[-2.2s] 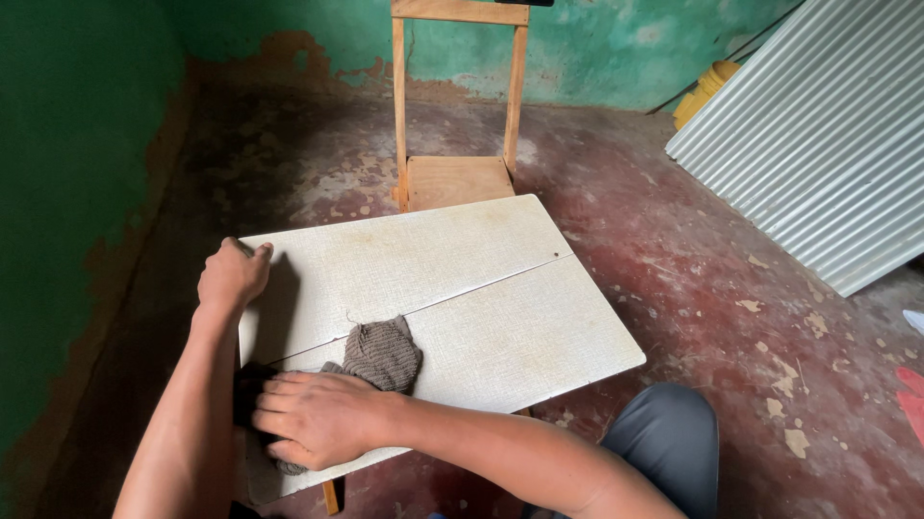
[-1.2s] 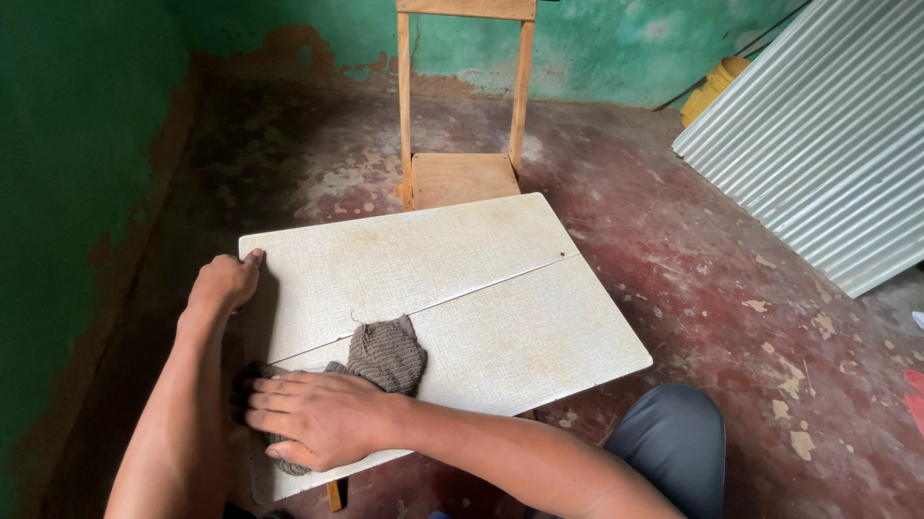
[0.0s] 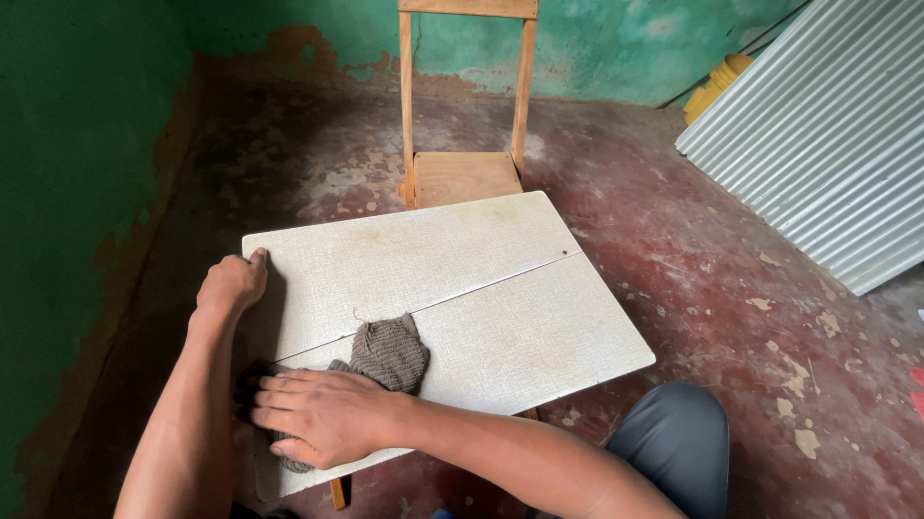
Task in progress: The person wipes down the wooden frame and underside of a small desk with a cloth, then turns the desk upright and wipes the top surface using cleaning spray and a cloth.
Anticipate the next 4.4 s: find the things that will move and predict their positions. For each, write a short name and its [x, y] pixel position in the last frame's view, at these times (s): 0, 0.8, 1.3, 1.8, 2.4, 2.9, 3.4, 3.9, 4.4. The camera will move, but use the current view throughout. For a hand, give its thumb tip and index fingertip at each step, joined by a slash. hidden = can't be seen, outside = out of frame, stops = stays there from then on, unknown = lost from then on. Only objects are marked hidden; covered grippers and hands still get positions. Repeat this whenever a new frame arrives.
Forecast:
grey-brown knitted cloth: [360, 376] [361, 337] [439, 319] [440, 370] [444, 356] [498, 298] [575, 280] [567, 292] [573, 290]
left hand: [260, 250]/[241, 276] [248, 250]/[249, 271] [249, 252]/[246, 273] [247, 249]/[242, 271] [249, 247]/[242, 269] [245, 243]/[239, 267] [249, 244]/[240, 264] [265, 260]/[229, 239] [435, 310]/[426, 263]
right hand: [277, 451]/[257, 414] [299, 366]/[282, 338] [378, 329]/[363, 299] [374, 411]/[336, 397] [385, 374]/[362, 360] [447, 286]/[429, 272] [537, 261]/[530, 240] [523, 282]/[525, 254] [527, 283]/[529, 254]

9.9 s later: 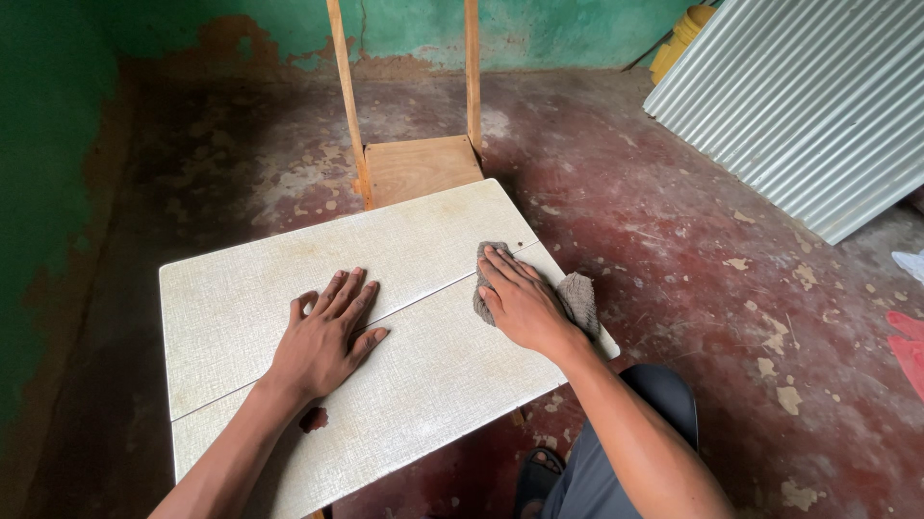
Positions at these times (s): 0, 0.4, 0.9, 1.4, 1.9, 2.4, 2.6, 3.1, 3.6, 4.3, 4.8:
grey-brown knitted cloth: [534, 292] [534, 292] [534, 291] [534, 292] [534, 292] [534, 291] [534, 291] [535, 291] [537, 288] [534, 290] [473, 362]
left hand: [384, 332]/[371, 283] [383, 331]/[370, 283] [382, 331]/[370, 282] [383, 332]/[370, 283] [383, 332]/[370, 283] [383, 333]/[370, 283] [383, 332]/[370, 284] [383, 332]/[370, 283] [378, 328]/[367, 277] [377, 324]/[365, 275] [349, 321]/[356, 273]

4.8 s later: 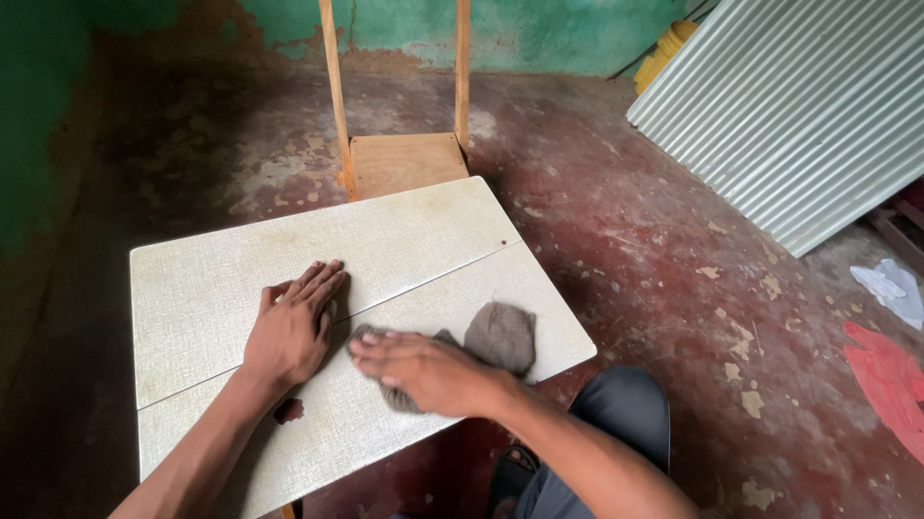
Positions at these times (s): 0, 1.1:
grey-brown knitted cloth: [455, 356] [432, 310]
left hand: [330, 312]/[339, 264] [336, 299]/[304, 255]
right hand: [396, 364]/[359, 349] [365, 318]/[355, 324]

